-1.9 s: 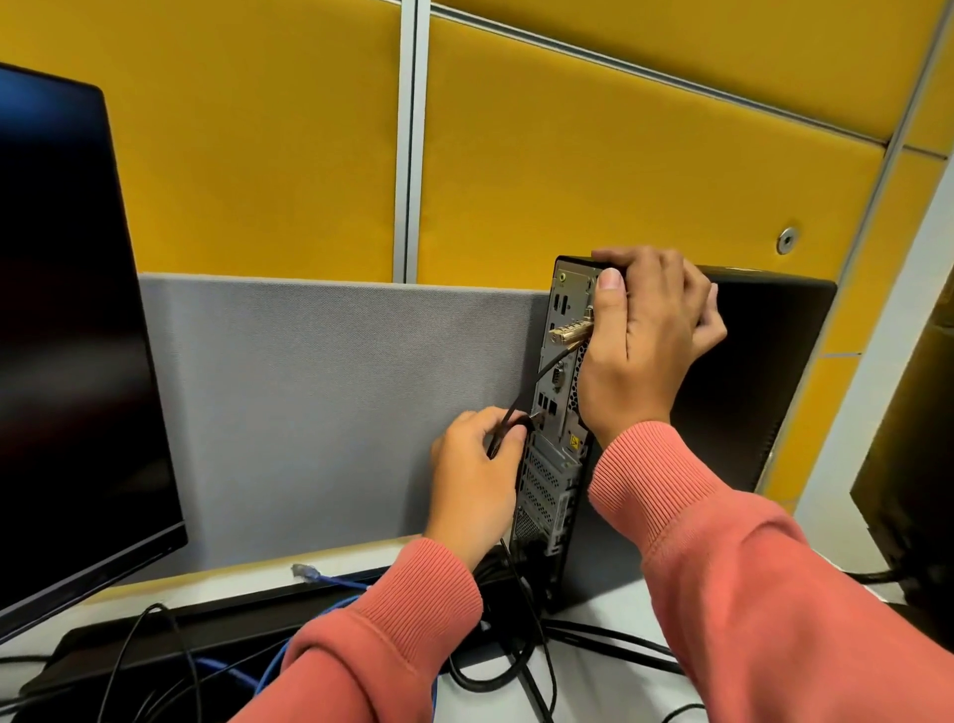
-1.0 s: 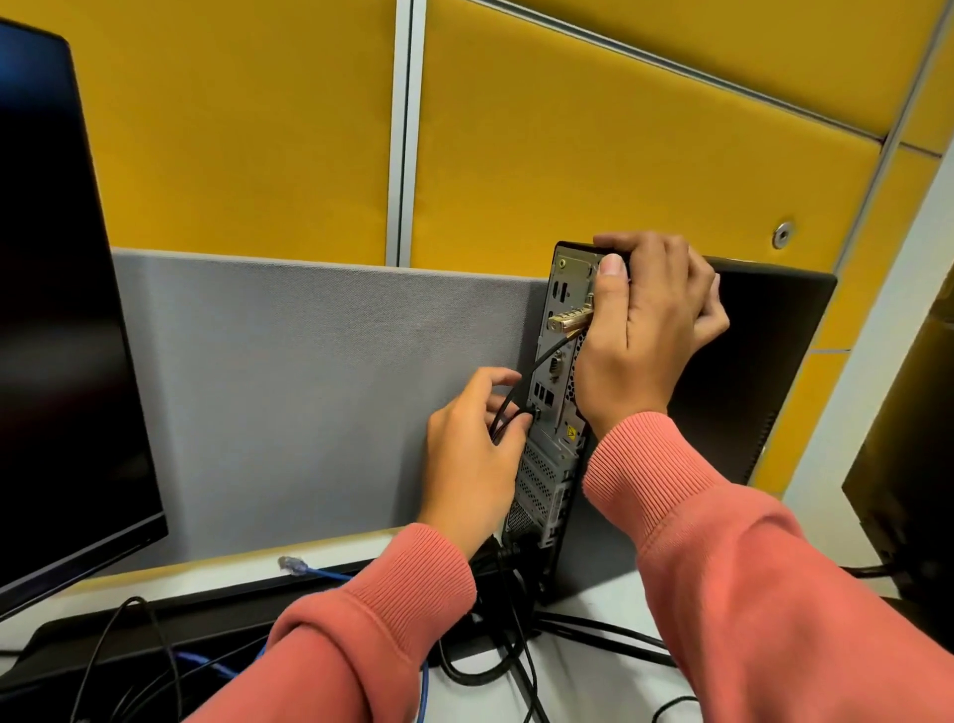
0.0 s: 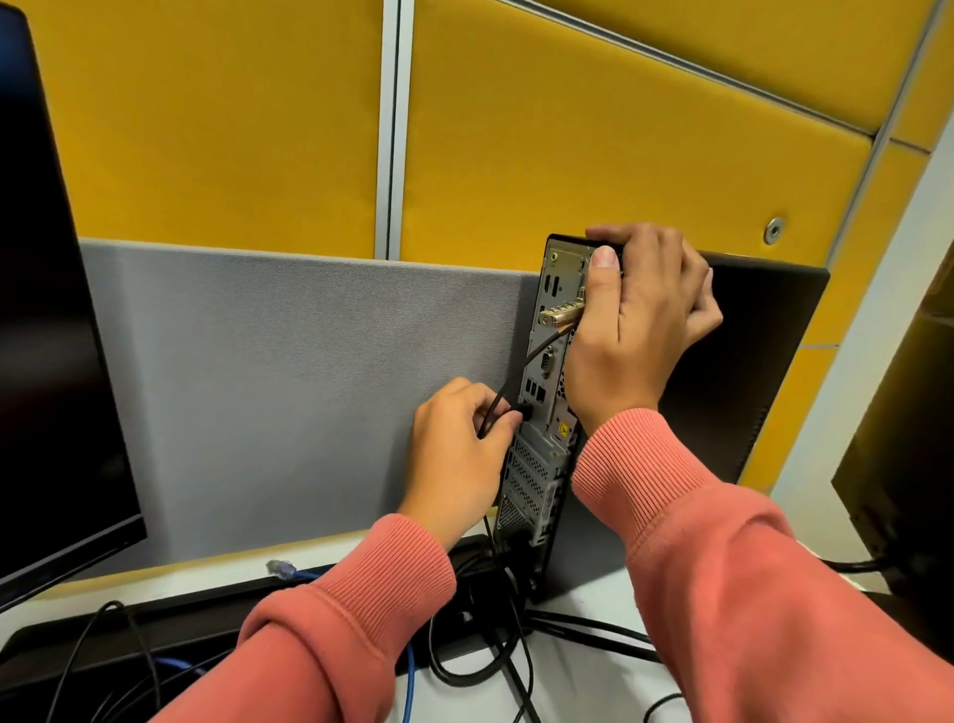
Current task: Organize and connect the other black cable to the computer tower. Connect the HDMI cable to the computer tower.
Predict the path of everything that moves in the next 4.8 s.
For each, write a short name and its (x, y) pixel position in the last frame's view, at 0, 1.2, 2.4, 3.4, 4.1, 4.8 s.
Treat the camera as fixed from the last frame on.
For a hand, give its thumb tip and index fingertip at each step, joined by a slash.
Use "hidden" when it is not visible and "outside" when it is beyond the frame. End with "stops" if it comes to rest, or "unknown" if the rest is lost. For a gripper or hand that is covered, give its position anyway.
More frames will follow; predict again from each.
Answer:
thick black HDMI cable: (514, 680) (514, 680) (514, 680) (514, 680) (501, 706) (387, 543)
left hand: (514, 411)/(506, 425) outside outside outside outside (360, 684)/(367, 706)
right hand: (616, 254)/(591, 244) outside outside outside outside outside

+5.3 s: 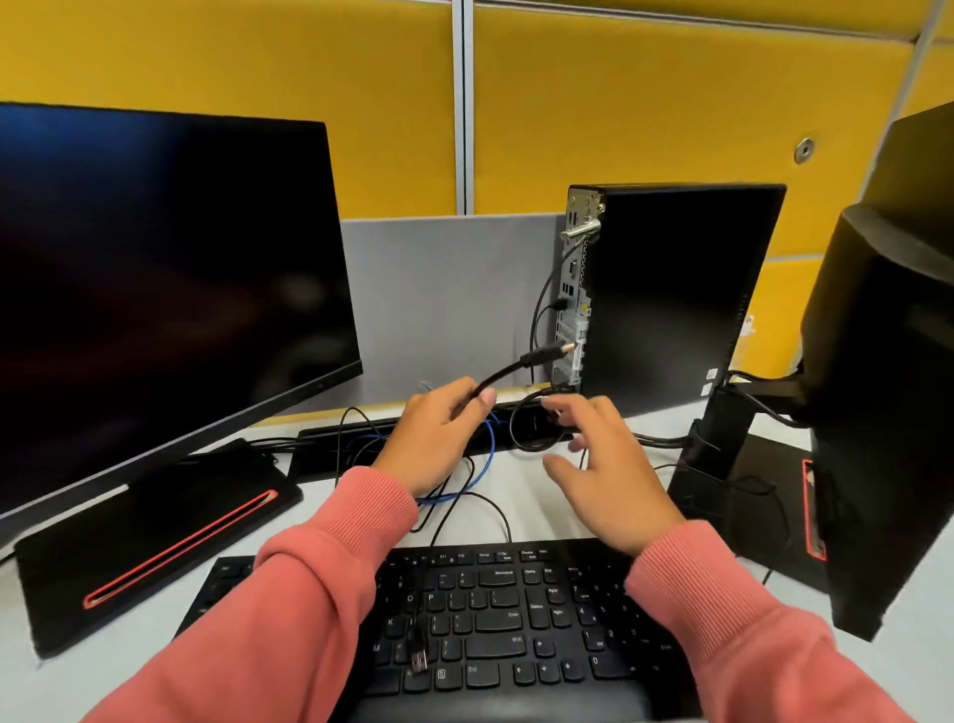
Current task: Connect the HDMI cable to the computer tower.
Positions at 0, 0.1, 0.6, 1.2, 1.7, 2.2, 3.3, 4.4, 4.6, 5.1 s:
thick black HDMI cable: (492, 380) (491, 393) (518, 368) (500, 363) (497, 357) (440, 334) (475, 340) (496, 309) stops
left hand: (490, 388)/(486, 416) (495, 399)/(490, 427) (508, 381)/(522, 351) (501, 371)/(522, 348) (502, 372)/(516, 334) (447, 265)/(466, 250) (509, 247)/(517, 241) (548, 216)/(557, 210) stops
right hand: (543, 453)/(538, 400) (518, 431)/(521, 378) (502, 393)/(493, 415) (484, 392)/(467, 379) (472, 402)/(446, 376) (549, 300)/(525, 281) (609, 197)/(600, 186) stops

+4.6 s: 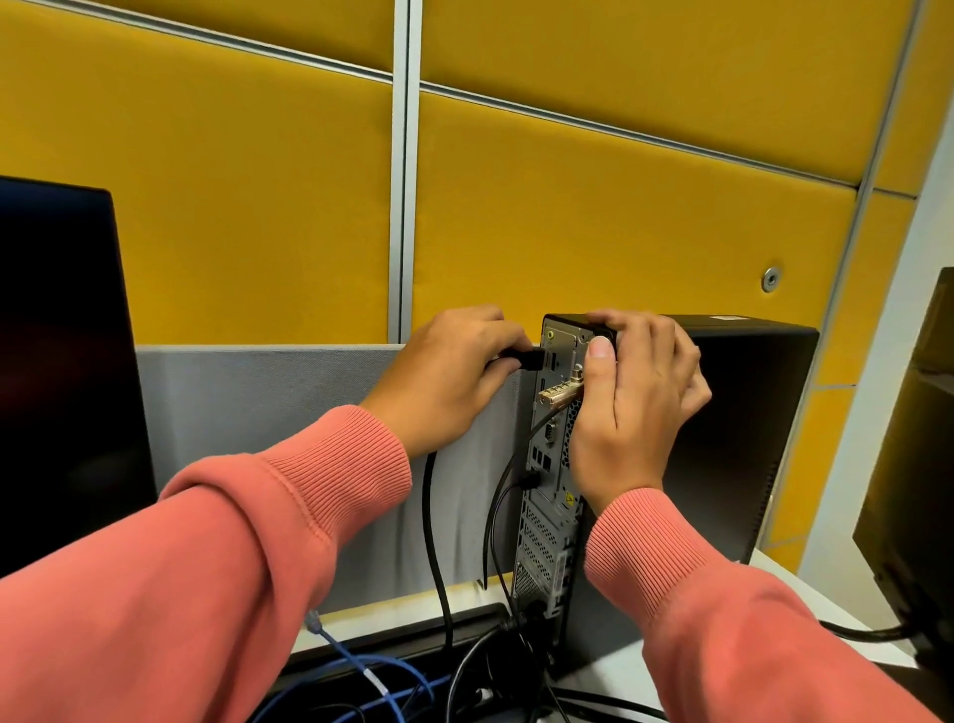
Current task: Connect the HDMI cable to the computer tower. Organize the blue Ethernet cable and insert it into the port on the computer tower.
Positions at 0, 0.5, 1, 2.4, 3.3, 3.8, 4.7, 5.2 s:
thick black HDMI cable: (426, 507) (430, 518) (431, 525) (435, 557) (426, 511) stops
blue Ethernet cable: (373, 671) (373, 671) (373, 671) (373, 671) (373, 671) (373, 671) (358, 618) (309, 589)
left hand: (513, 357)/(528, 345) (516, 356)/(528, 341) (508, 356)/(501, 363) (505, 359)/(512, 362) (428, 530)/(472, 434) outside outside outside
right hand: (607, 341)/(588, 322) (606, 340)/(590, 323) (607, 340)/(590, 323) (599, 342)/(587, 322) (591, 351)/(603, 302) outside outside outside

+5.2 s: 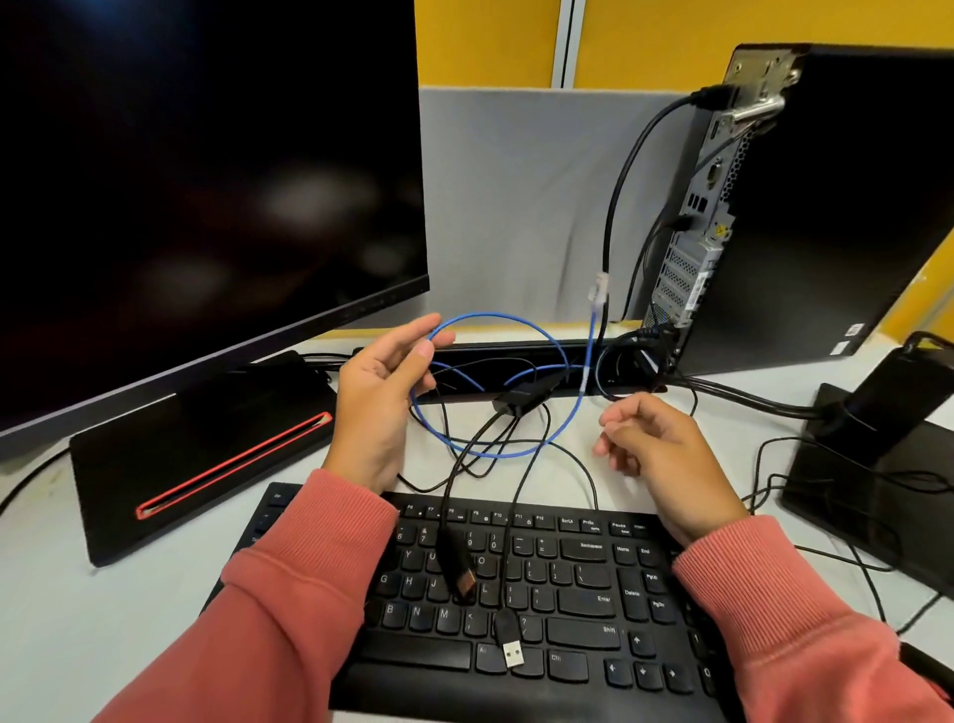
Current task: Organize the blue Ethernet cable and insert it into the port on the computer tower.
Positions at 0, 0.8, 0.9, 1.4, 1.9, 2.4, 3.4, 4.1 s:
blue Ethernet cable: (484, 315) (503, 322) (507, 324) (489, 376) (490, 386) (495, 342) (484, 337) (483, 288)
left hand: (428, 349)/(437, 319) (452, 369)/(477, 327) (451, 372)/(478, 331) (422, 363)/(437, 350) (437, 376)/(433, 342) (446, 383)/(438, 337) (445, 349)/(430, 357) (452, 326)/(417, 369)
right hand: (610, 428)/(603, 429) (625, 371)/(633, 324) (607, 334)/(600, 291) (554, 346)/(554, 365) (544, 362)/(525, 324) (525, 309)/(537, 314) (488, 294)/(474, 274) (524, 221)/(530, 242)

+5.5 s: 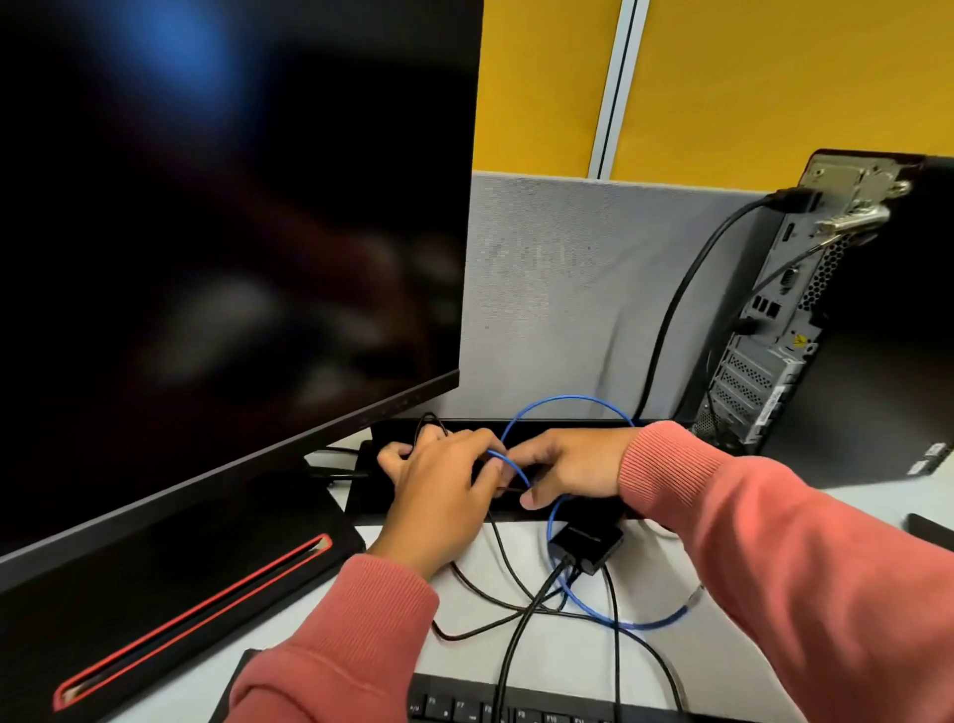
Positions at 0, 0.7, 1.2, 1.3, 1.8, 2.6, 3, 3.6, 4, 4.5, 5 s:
blue Ethernet cable: (522, 462) (542, 399) (543, 409) (545, 411) (526, 409) (553, 438) (575, 439) (620, 386) (832, 259) (688, 366) (660, 414)
black video adapter with short lead: (586, 543) (586, 543) (586, 543) (586, 543) (586, 543) (597, 543) (639, 548) (705, 559) (675, 583) stops
left hand: (497, 449)/(503, 450) (471, 437)/(465, 388) (550, 474)/(533, 460) (547, 468)/(534, 473) (535, 454)/(531, 473) (507, 441)/(522, 432) (564, 453)/(544, 414) (551, 401)/(579, 422) (692, 129)/(731, 180) (593, 339)/(617, 376) (577, 482)/(553, 508)
right hand: (520, 504)/(495, 493) (545, 399)/(545, 423) (535, 385)/(531, 394) (538, 387)/(532, 391) (540, 391)/(524, 378) (655, 504)/(609, 492) (627, 562)/(595, 522) (725, 566)/(647, 534) (728, 544)/(651, 504) (774, 422)/(737, 466) (783, 483)/(756, 528)

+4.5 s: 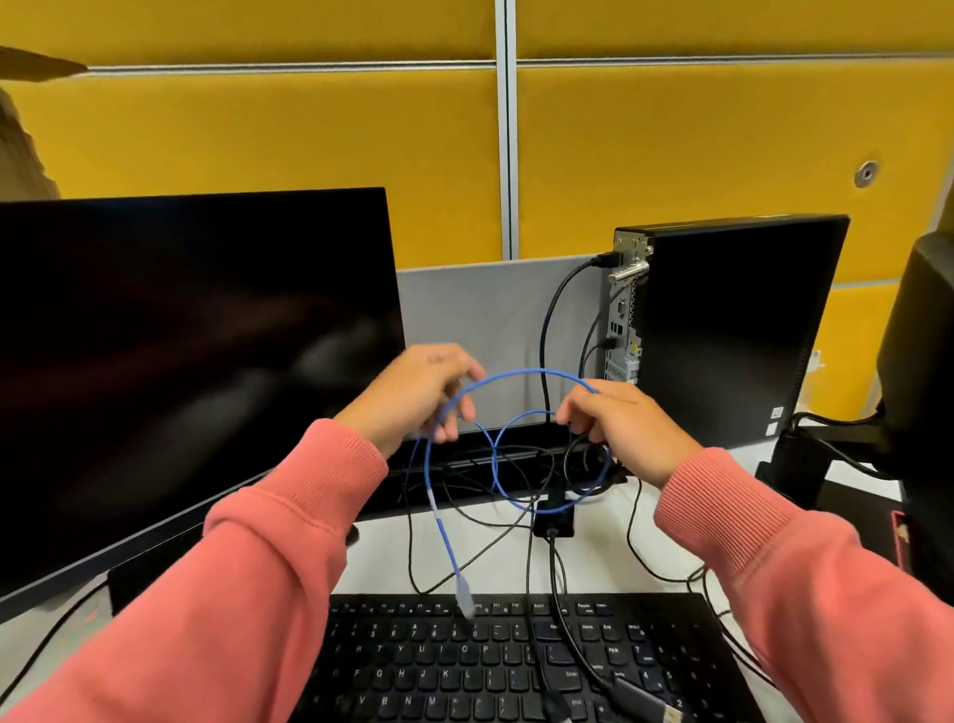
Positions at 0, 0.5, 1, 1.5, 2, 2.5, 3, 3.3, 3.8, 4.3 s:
blue Ethernet cable: (522, 373) (532, 408) (505, 427) (483, 458) (533, 343) (540, 349) (583, 312) (577, 344) (565, 287) (560, 279)
left hand: (466, 365)/(484, 385) (498, 467)/(484, 488) (467, 442)/(465, 458) (454, 439)/(458, 439) (513, 391)/(514, 378) (525, 301)/(539, 311) (598, 392)/(590, 411) (548, 447)/(550, 458) (492, 385)/(491, 403) (488, 295)/(496, 315)
right hand: (575, 398)/(560, 427) (588, 433)/(574, 462) (571, 408)/(536, 401) (521, 403)/(505, 408) (579, 358)/(571, 370) (582, 414)/(565, 421) (531, 265)/(520, 329) (562, 193)/(539, 208) (664, 48)/(627, 56) (632, 230)/(619, 249)

